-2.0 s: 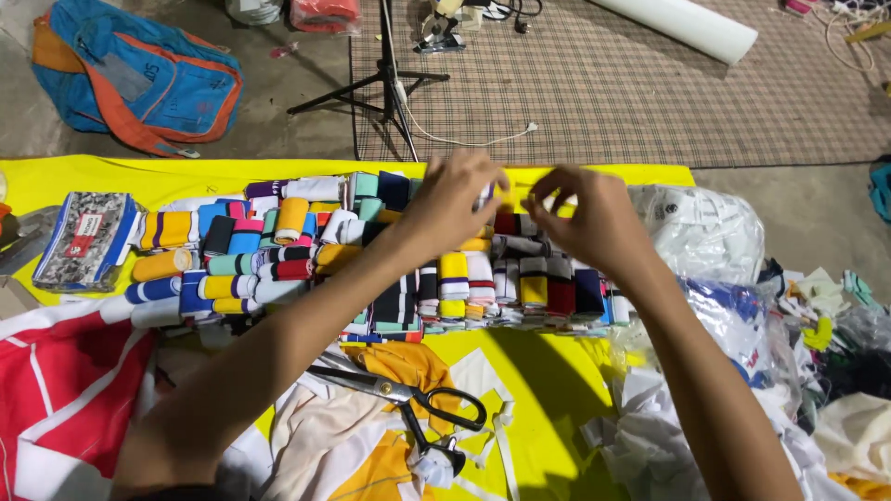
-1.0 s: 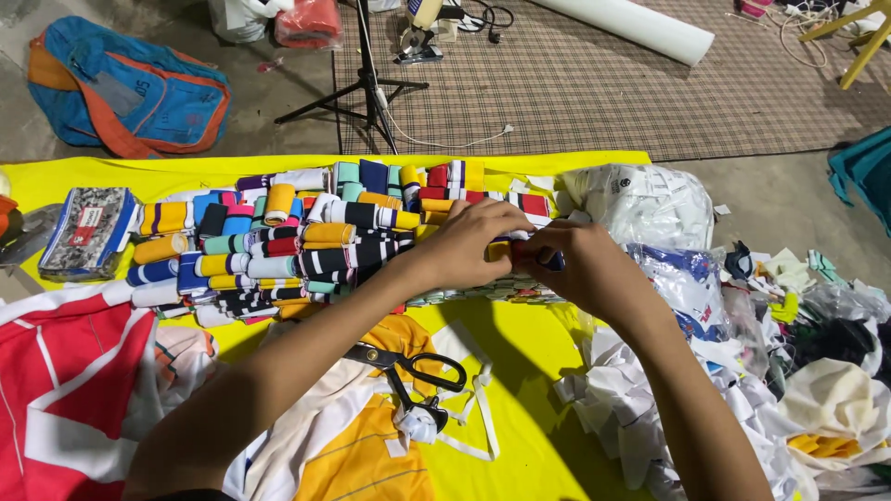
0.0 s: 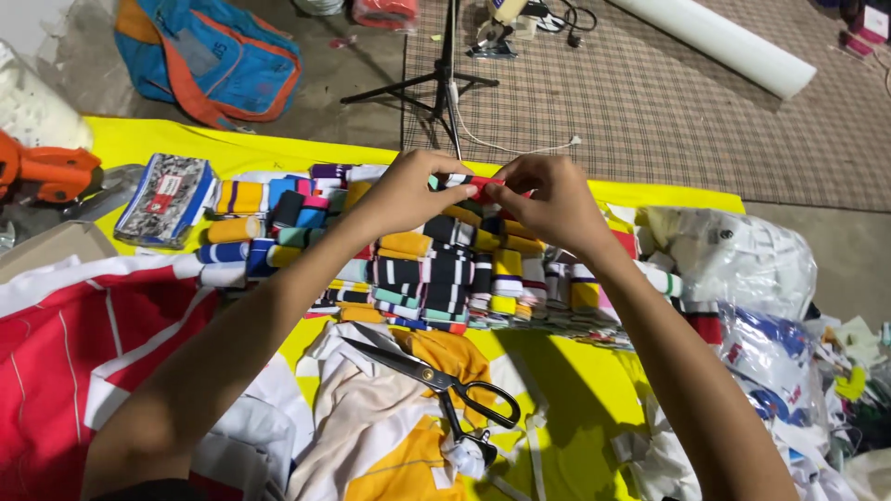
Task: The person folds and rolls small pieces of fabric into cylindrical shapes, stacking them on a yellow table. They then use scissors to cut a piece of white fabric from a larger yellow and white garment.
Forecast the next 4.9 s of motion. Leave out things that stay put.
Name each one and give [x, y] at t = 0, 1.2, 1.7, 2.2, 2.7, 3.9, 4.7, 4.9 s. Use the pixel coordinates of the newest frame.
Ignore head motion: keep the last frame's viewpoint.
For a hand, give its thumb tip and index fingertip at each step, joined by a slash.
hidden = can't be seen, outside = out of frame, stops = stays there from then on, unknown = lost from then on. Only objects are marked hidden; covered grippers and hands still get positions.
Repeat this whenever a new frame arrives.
red fabric roll with white edge: [479, 188] [473, 205] stops
yellow fabric roll with white edge: [585, 291] [585, 291] [585, 291] [581, 284] [540, 214] [457, 189] [470, 194] [473, 195]
left hand: [470, 189]/[477, 178] [458, 194]/[469, 189] [561, 301]/[573, 288] [569, 291]/[590, 272] [527, 218]/[537, 197] [453, 188]/[460, 185] [518, 247]/[523, 233] [553, 280]/[568, 258]
right hand: [490, 193]/[491, 186] [499, 208]/[499, 194] [591, 331]/[597, 287] [606, 300]/[606, 289] [562, 211]/[553, 200] [467, 198]/[472, 184] [552, 255]/[553, 246] [593, 283]/[595, 259]

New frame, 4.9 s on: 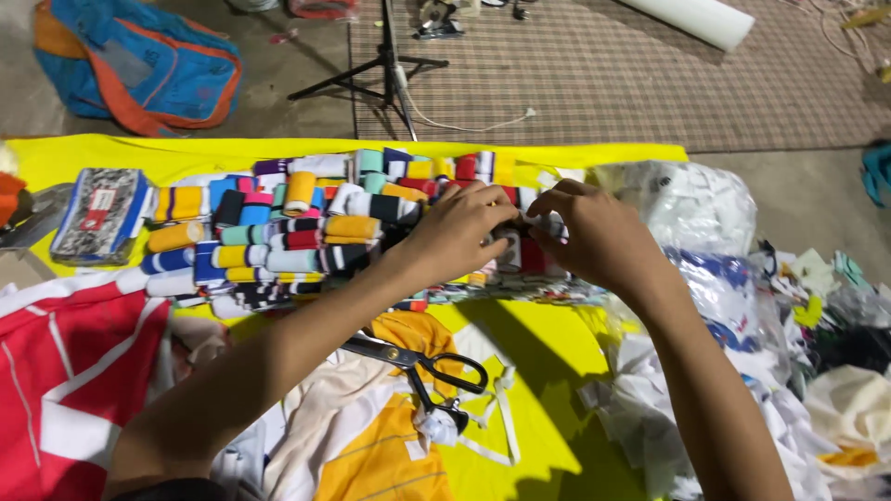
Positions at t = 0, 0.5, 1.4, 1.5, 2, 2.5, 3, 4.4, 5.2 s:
brown fabric roll with white edge: [512, 230] [551, 223] [463, 151] [475, 150] [496, 170] [499, 174] stops
white fabric roll with purple stripe: hidden hidden [557, 218] [557, 218] hidden hidden hidden [566, 197] [617, 260]
left hand: [503, 242]/[515, 219] [517, 228]/[523, 217] [451, 157]/[452, 142] [463, 160]/[465, 144] [486, 170]/[489, 168] [488, 161]/[491, 171] [460, 212]/[464, 202] [560, 200]/[562, 184] [615, 264]/[626, 243]
right hand: [539, 238]/[539, 216] [576, 238]/[572, 217] [472, 162]/[475, 149] [479, 163]/[488, 153] [506, 175]/[505, 169] [511, 177]/[507, 166] [510, 246]/[507, 232] [599, 230]/[590, 221] [621, 275]/[630, 275]

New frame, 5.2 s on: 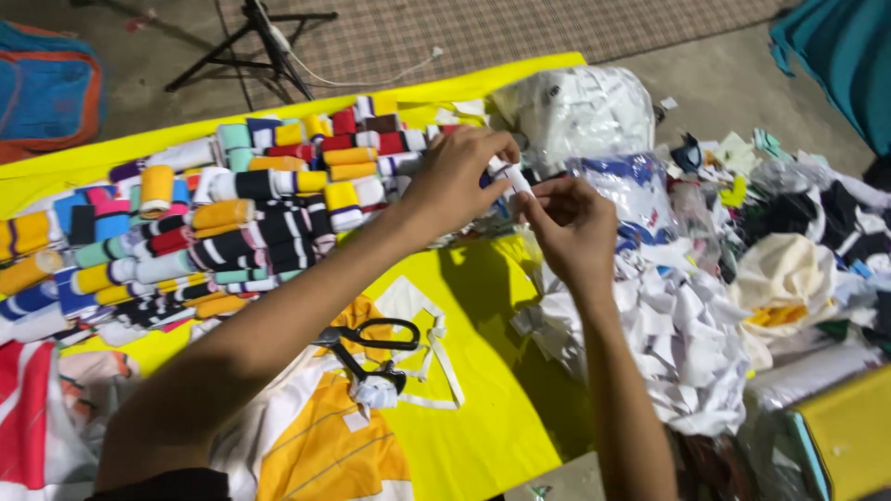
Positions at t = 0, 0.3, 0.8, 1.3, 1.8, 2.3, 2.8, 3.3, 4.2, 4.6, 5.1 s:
white fabric roll with purple stripe: [512, 180] [520, 190] [523, 190] hidden hidden hidden hidden hidden [502, 212] stops
white fabric roll with green stripe: hidden [507, 161] [507, 161] [499, 162] [533, 166] [534, 180] [534, 185] [526, 192] [512, 205] stops
left hand: [511, 183]/[517, 158] [493, 223]/[508, 212] [504, 194]/[510, 182] [492, 167]/[490, 154] [519, 167]/[533, 154] [534, 176]/[538, 169] [520, 179]/[523, 186] [536, 170]/[536, 184] [259, 373]/[265, 363] [249, 395]/[246, 384] [241, 400]/[232, 405]
right hand: [517, 194]/[528, 192] [514, 203]/[524, 206] [514, 206]/[515, 212] [514, 157]/[518, 151] [522, 177]/[525, 160] [537, 193]/[547, 185] [533, 192]/[534, 204] [567, 188]/[562, 200] [293, 361]/[302, 350] [267, 401]/[262, 385] [266, 398]/[268, 391]

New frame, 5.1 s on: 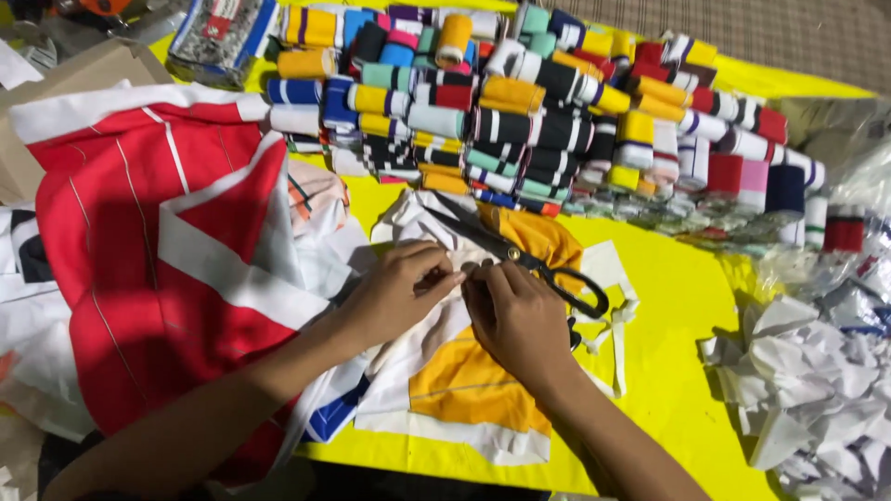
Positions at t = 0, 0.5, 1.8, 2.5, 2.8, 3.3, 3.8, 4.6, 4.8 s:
black tailor's scissors: [523, 260] [523, 260] [562, 271] [561, 264] [558, 261] [577, 275] [619, 290] [643, 319] [643, 319]
yellow and white pinstriped garment piece: [473, 359] [473, 359] [473, 359] [475, 346] [473, 345] [474, 342] [451, 320] [451, 321] [460, 320]
cream fabric piece: [439, 285] [458, 275] [466, 261] [430, 273] [427, 265] [405, 258] [397, 244] [444, 268] [444, 268]
left hand: [459, 279]/[450, 280] [478, 274]/[451, 290] [442, 299]/[421, 310] [460, 289]/[476, 233] [408, 216]/[412, 195] [464, 282]/[471, 221] [398, 245]/[385, 240] [466, 307]/[430, 281] [459, 276]/[455, 261]
right hand: [471, 289]/[478, 283] [478, 303]/[488, 285] [534, 292]/[562, 291] [547, 267]/[558, 251] [548, 270]/[559, 242] [590, 298]/[587, 277] [617, 303]/[621, 286] [484, 318]/[509, 257] [507, 291]/[519, 282]

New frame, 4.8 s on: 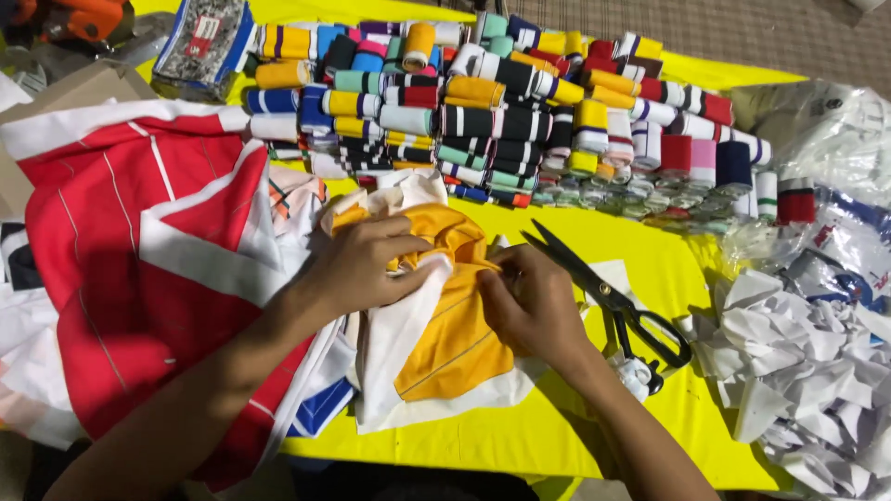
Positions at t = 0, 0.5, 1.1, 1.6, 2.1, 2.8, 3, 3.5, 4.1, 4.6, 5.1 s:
yellow and white pinstriped garment piece: [443, 313] [453, 309] [456, 317] [463, 315] [465, 310] [468, 321] [475, 322] [492, 330] [455, 292] [433, 349] [446, 312]
left hand: [434, 261]/[429, 247] [392, 210]/[404, 235] [421, 244]/[414, 255] [458, 287]/[450, 215] [450, 301]/[450, 287] [466, 307]/[461, 267] [471, 275]/[495, 242] [488, 348]/[481, 333] [411, 243]/[389, 215] [543, 344]/[531, 229] [508, 256]/[536, 232]
right hand: [482, 275]/[493, 266] [499, 278]/[504, 249] [494, 279]/[496, 243] [539, 257]/[523, 285] [561, 248]/[536, 259] [504, 271]/[505, 277] [548, 267]/[534, 271] [623, 220]/[607, 229] [652, 209]/[671, 199] [572, 250]/[577, 234] [588, 258]/[583, 243]

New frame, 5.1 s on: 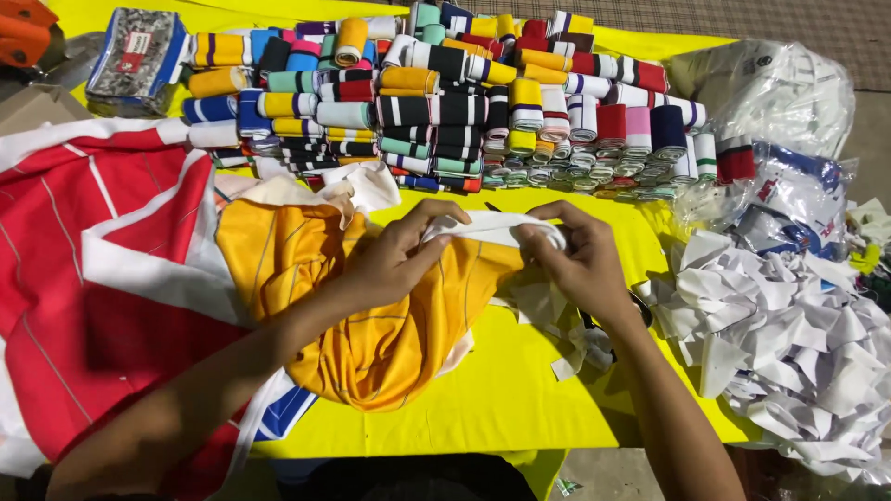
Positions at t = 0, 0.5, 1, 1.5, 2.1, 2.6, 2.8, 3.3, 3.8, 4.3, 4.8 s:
black tailor's scissors: [606, 299] [606, 299] [541, 243] [485, 253] [452, 245] [456, 239] [476, 244] [495, 220] [489, 212] [508, 211] [510, 207]
yellow and white pinstriped garment piece: [383, 299] [371, 293] [357, 297] [355, 306] [338, 307] [340, 307] [341, 307] [349, 299] [334, 312] stops
left hand: [443, 240]/[465, 213] [451, 251]/[472, 248] [433, 234]/[449, 224] [457, 255]/[462, 253] [438, 221]/[420, 250] [416, 210]/[416, 241] [398, 196]/[421, 229] [419, 226]/[432, 201] [478, 340]/[477, 298] [492, 331]/[466, 306] [492, 318]/[471, 307]
right hand: [526, 234]/[520, 221] [506, 237]/[501, 229] [521, 256]/[528, 229] [463, 268]/[471, 238] [502, 303]/[518, 270] [519, 316]/[512, 266] [519, 315]/[519, 270] [529, 297]/[508, 292] [484, 306]/[482, 266] [471, 291]/[488, 265] [466, 266]/[487, 256]

